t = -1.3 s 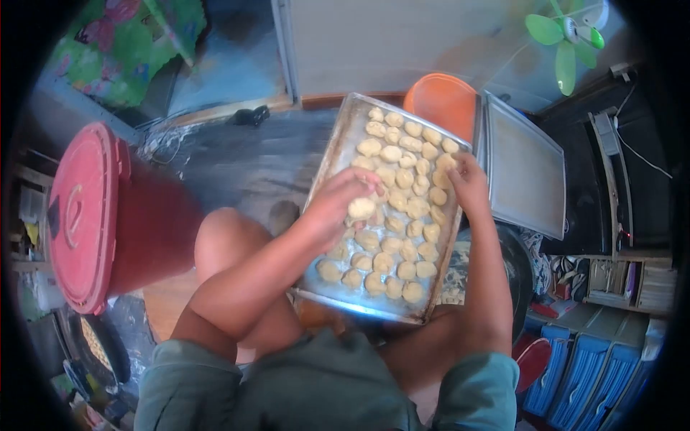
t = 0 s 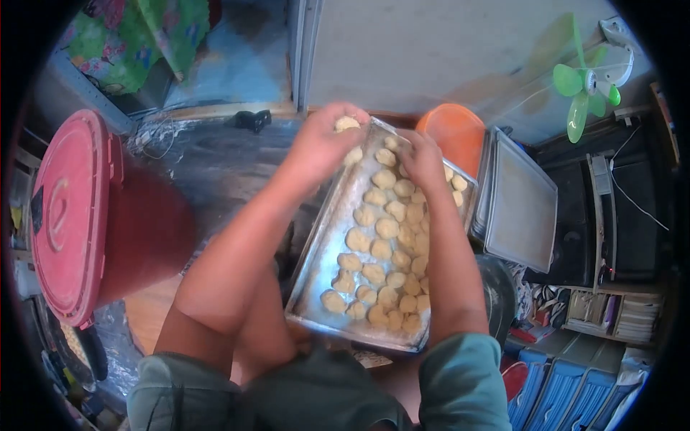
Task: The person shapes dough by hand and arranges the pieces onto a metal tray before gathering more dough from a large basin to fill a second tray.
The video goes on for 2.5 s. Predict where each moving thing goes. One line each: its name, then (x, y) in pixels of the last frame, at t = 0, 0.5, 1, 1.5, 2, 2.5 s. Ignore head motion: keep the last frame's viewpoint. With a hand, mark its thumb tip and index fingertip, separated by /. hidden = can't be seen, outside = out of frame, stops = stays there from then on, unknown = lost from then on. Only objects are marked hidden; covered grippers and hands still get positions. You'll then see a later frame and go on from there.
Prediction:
small dough ball: (346, 125) (355, 131) (363, 136) (375, 142) (380, 148) (379, 149)
left hand: (363, 134)/(366, 121) (368, 139)/(369, 130) (375, 147)/(377, 136) (386, 153)/(388, 143) (390, 159)/(391, 146) (390, 161)/(390, 147)
right hand: (401, 143)/(402, 132) (409, 151)/(411, 139) (425, 160)/(427, 151) (433, 166)/(438, 153) (454, 176)/(460, 165) (451, 196)/(459, 191)

